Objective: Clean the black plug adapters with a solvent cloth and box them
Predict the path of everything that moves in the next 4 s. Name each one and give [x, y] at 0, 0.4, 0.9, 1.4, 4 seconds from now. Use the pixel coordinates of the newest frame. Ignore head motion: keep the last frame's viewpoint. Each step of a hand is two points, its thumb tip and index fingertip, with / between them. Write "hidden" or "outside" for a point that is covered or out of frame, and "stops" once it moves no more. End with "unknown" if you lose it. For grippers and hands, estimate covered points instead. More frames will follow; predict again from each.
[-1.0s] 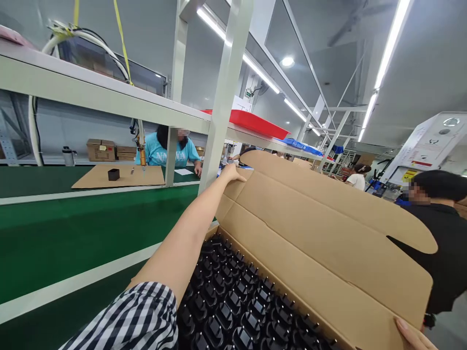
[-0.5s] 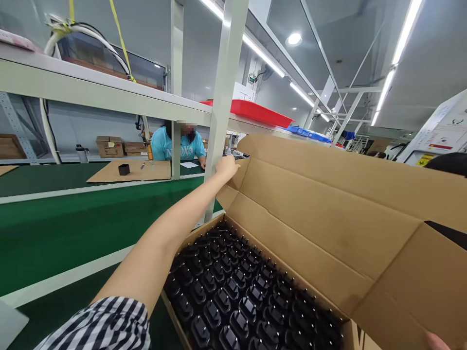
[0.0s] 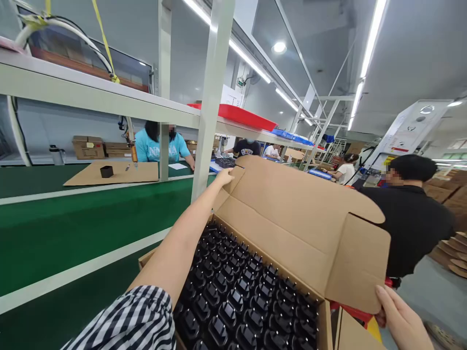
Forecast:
cardboard box of black plug adapters: [266, 267] [262, 269] [259, 292] [264, 288] outside
left hand: [236, 173]/[234, 172] [231, 184]/[229, 184] [200, 199]/[192, 189] [204, 173]/[202, 159] [104, 222]/[116, 205]
right hand: [373, 283]/[379, 295] [358, 284]/[363, 290] [346, 311]/[356, 324] [372, 332]/outside outside

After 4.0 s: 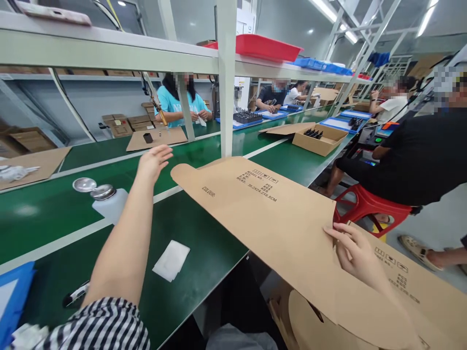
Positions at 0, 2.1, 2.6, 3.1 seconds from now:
cardboard box of black plug adapters: [274, 228] [269, 201] [259, 217] [257, 216]
left hand: [175, 158]/[176, 149] [215, 161]/[209, 166] unknown
right hand: [336, 243]/[322, 231] [373, 212]/[350, 201] [304, 267]/[310, 246] [305, 267]/[308, 247]

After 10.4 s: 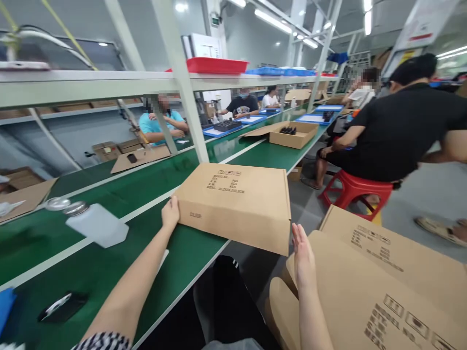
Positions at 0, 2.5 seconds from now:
cardboard box of black plug adapters: [235, 202] [218, 163]
left hand: [174, 196]/[178, 200] [141, 162]/[146, 175]
right hand: [295, 236]/[294, 222] [302, 148]/[299, 155]

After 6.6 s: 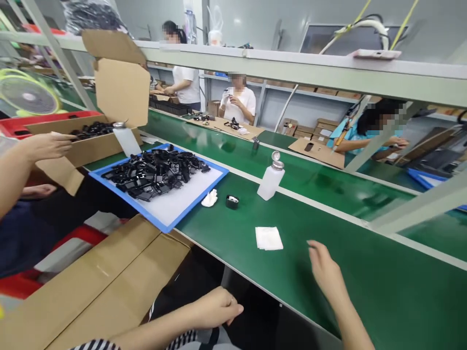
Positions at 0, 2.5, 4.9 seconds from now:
folded white cloth: [269, 238] [306, 227] hidden
left hand: [241, 306]/[228, 326] [189, 251]/[187, 250] [225, 227]/[225, 222]
right hand: [311, 252]/[305, 245] [306, 229]/[307, 223] unknown

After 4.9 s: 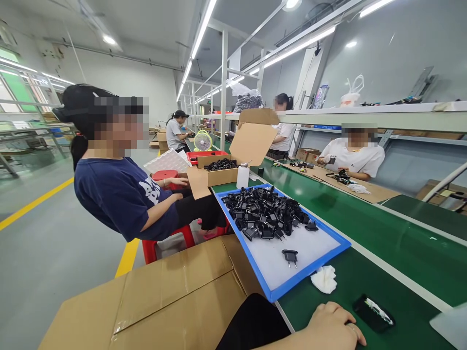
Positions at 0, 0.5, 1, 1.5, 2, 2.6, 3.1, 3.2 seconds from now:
folded white cloth: hidden hidden outside outside [376, 286] [416, 326] [375, 308] [380, 315]
left hand: outside/[364, 348] outside outside/[371, 349] [383, 327]/[367, 289] [382, 329]/[378, 308] [387, 335]/[378, 312] [386, 334]/[378, 314] [385, 331]/[379, 314]

